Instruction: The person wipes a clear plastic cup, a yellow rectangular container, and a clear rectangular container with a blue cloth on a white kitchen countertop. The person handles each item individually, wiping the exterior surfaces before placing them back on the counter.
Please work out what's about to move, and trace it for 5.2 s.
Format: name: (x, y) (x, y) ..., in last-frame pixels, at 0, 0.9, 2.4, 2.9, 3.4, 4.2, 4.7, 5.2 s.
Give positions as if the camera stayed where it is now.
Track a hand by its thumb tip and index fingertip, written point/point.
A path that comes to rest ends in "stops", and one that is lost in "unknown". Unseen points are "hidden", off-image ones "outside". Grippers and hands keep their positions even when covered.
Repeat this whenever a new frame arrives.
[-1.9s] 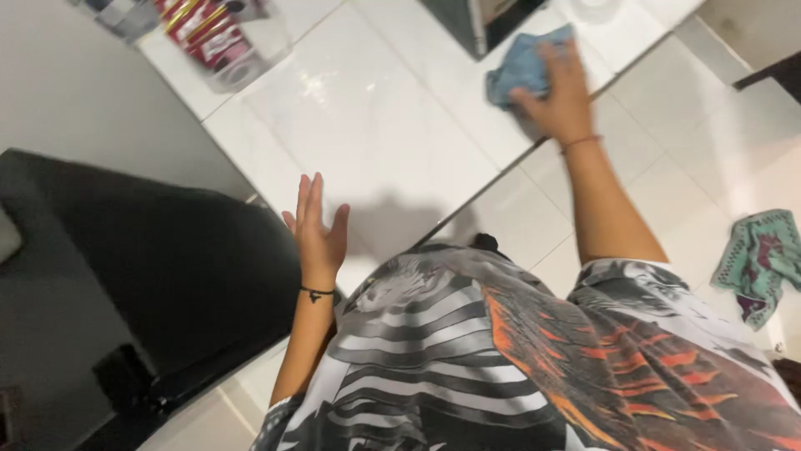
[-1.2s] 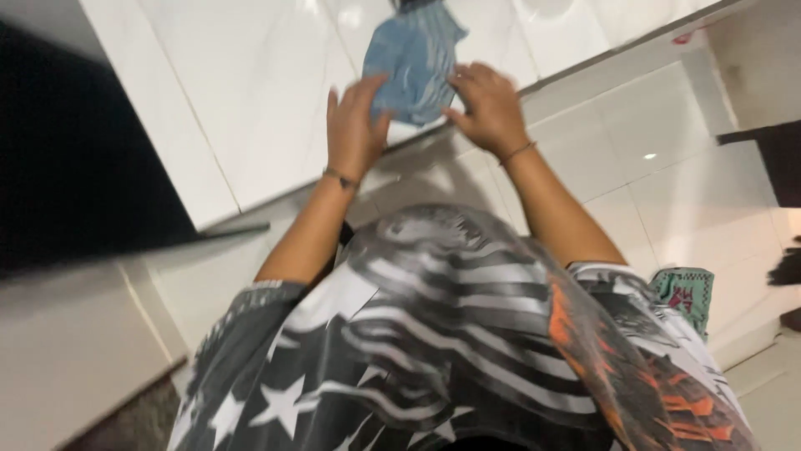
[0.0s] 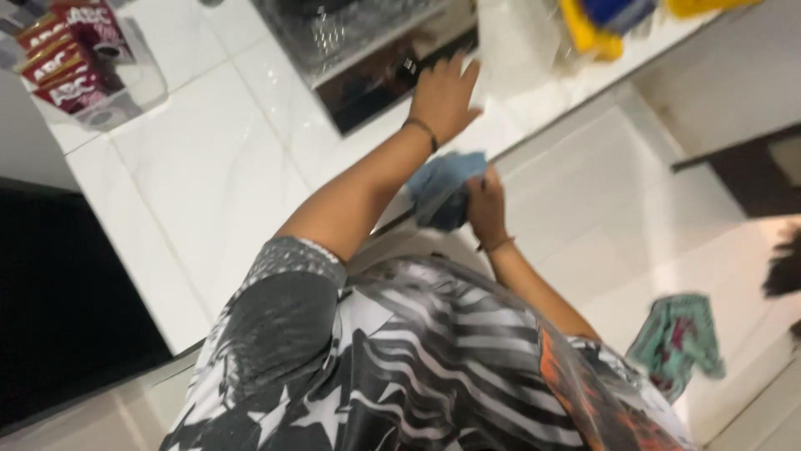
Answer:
blue cloth: (444, 188) (466, 175) (408, 181) (400, 183) (411, 184) (411, 179) (413, 185) (409, 173)
clear plastic cup: hidden (342, 141) (357, 169) (356, 165) (350, 163) (361, 162) (359, 151) (351, 153)
left hand: (477, 115)/(475, 61) (312, 136)/(322, 124) (324, 159)/(334, 145) (316, 152)/(333, 146) (332, 161)/(327, 132) (330, 141)/(339, 137) (320, 130)/(334, 126) (316, 129)/(338, 134)
right hand: (476, 172)/(477, 168) (485, 149)/(488, 154) (373, 216)/(349, 178) (371, 221)/(344, 181) (371, 200)/(355, 176) (359, 203)/(342, 177) (363, 194)/(349, 164) (368, 197)/(348, 163)

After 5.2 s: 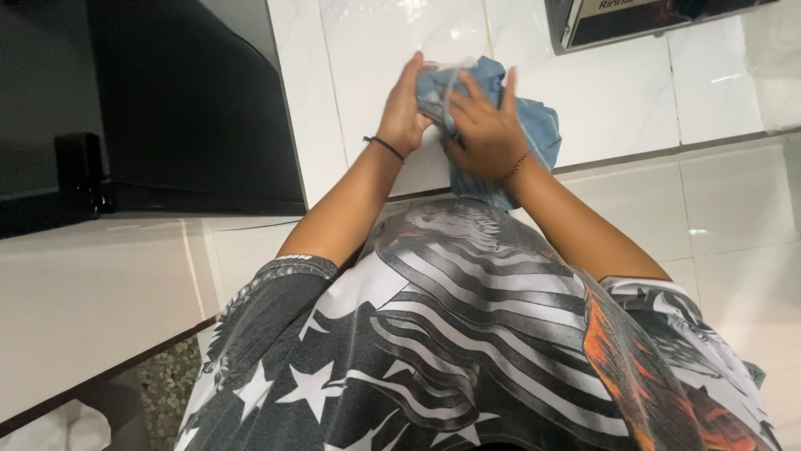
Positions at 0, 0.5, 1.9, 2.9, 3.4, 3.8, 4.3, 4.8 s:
blue cloth: (503, 132) (496, 136) (497, 151) (490, 153) (491, 157) (480, 161) (491, 119) (485, 130)
clear plastic cup: (443, 93) (446, 93) (447, 92) (446, 86) (448, 98) (427, 101) (439, 57) (440, 45)
left hand: (416, 56)/(436, 67) (414, 52)/(438, 58) (417, 63)/(440, 53) (412, 56)/(434, 49) (425, 64)/(435, 63) (418, 80)/(417, 85) (413, 53)/(407, 37) (415, 55)/(413, 30)
right hand: (450, 146)/(443, 103) (440, 164)/(437, 119) (446, 130)/(447, 122) (437, 123)/(441, 109) (435, 135)/(441, 109) (438, 136)/(452, 102) (490, 65)/(510, 39) (435, 126)/(432, 93)

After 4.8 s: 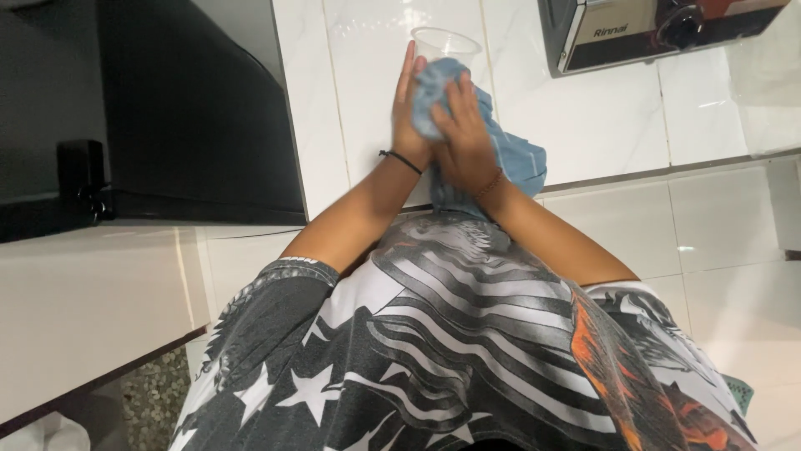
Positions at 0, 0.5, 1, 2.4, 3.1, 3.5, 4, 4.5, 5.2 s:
blue cloth: (486, 140) (489, 145) (488, 148) (482, 136) (489, 147) (482, 143) (474, 143) (471, 137) (464, 148)
clear plastic cup: (443, 58) (450, 77) (434, 85) (437, 69) (437, 75) (439, 60) (434, 61) (387, 32) outside
left hand: (418, 67)/(416, 43) (413, 74)/(433, 60) (403, 73)/(439, 69) (414, 69)/(428, 71) (425, 73)/(438, 74) (416, 60)/(452, 68) (416, 66)/(456, 72) (401, 50)/(360, 6) outside
right hand: (437, 136)/(434, 103) (462, 124)/(458, 104) (454, 126)/(445, 107) (422, 167)/(438, 126) (451, 133)/(461, 89) (429, 178)/(448, 135) (424, 172)/(441, 121) (460, 141)/(477, 96) (456, 127)/(474, 89)

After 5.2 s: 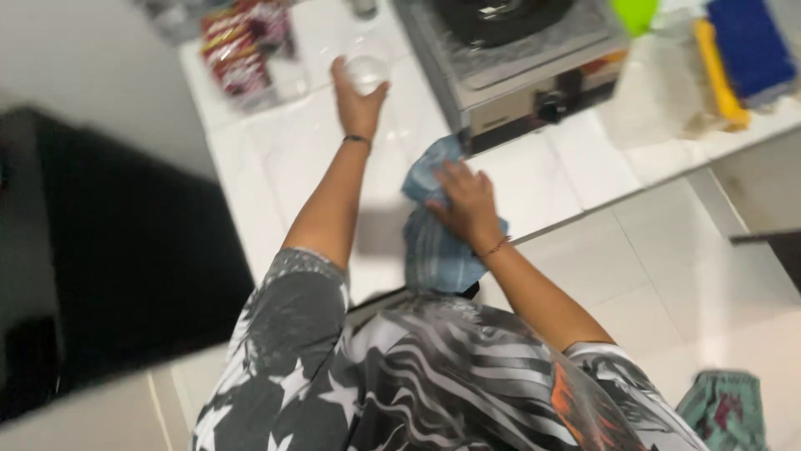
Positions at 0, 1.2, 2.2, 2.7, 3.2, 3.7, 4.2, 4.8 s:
blue cloth: (444, 219) (573, 187) (593, 190) stops
clear plastic cup: (364, 65) (488, 42) (488, 42) (488, 42) (488, 42) (488, 42) (488, 42) hidden
yellow rectangular container: hidden outside outside outside outside outside (798, 149) (474, 169)
left hand: (388, 84)/(342, 55) (505, 213)/(476, 168) (485, 215)/(459, 183) (484, 215)/(459, 182) (482, 210)/(458, 177) (482, 205)/(460, 166) (502, 209)/(493, 180) (424, 215)/(393, 177)
right hand: (433, 202)/(442, 168) (548, 194)/(538, 180) outside outside outside outside (693, 215)/(707, 206) (504, 230)/(496, 211)

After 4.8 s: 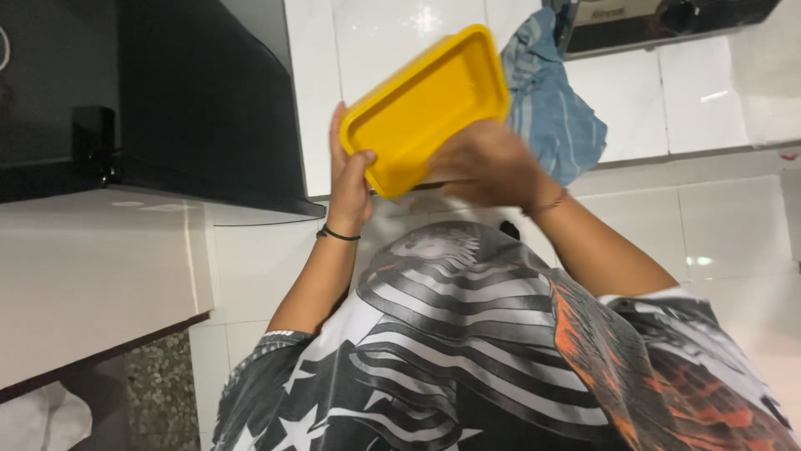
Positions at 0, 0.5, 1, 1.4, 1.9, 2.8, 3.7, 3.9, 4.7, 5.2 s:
blue cloth: (551, 106) (526, 115) (517, 116) (442, 127) (455, 130) (480, 127) (450, 146) (444, 140) (455, 122) (462, 117)
yellow rectangular container: (425, 110) (399, 86) (406, 80) (420, 77) (427, 79) (428, 84) (426, 51) (415, 56) (418, 53) (423, 55)
left hand: (372, 156)/(348, 106) (364, 136)/(325, 94) (378, 128)/(329, 89) (384, 125)/(345, 92) (386, 127)/(351, 90) (383, 120)/(354, 85) (431, 62)/(392, 23) (435, 113)/(356, 62) (410, 108)/(368, 72) (405, 112)/(365, 67)
right hand: (444, 186)/(436, 163) (491, 162)/(492, 152) (569, 94)/(562, 99) (391, 153)/(380, 132) (405, 152)/(397, 127) (429, 131)/(424, 100) (424, 123)/(420, 102) (427, 118)/(418, 95) (418, 132)/(406, 112) (423, 133)/(416, 98)

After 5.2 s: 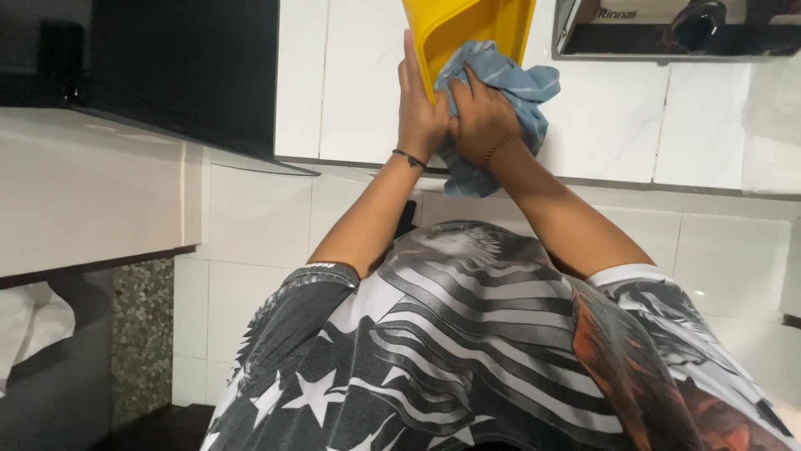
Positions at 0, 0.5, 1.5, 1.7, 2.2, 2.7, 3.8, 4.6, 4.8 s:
blue cloth: (498, 110) (501, 116) (493, 127) (487, 127) (488, 123) (487, 122) (545, 97) (527, 120) (499, 139)
yellow rectangular container: (468, 35) (464, 41) (472, 37) (473, 35) (475, 36) (479, 38) (467, 63) (481, 66) (482, 66)
left hand: (436, 94)/(404, 38) (450, 90)/(401, 48) (453, 101)/(414, 52) (456, 101)/(413, 52) (455, 101)/(430, 50) (459, 98)/(421, 49) (458, 143)/(401, 70) (450, 133)/(403, 89) (447, 134)/(403, 88)
right hand: (452, 119)/(451, 81) (456, 116)/(459, 78) (450, 111)/(453, 83) (465, 105)/(466, 75) (455, 108)/(454, 79) (457, 107)/(455, 76) (488, 86)/(488, 55) (473, 107)/(478, 75) (451, 137)/(449, 123)

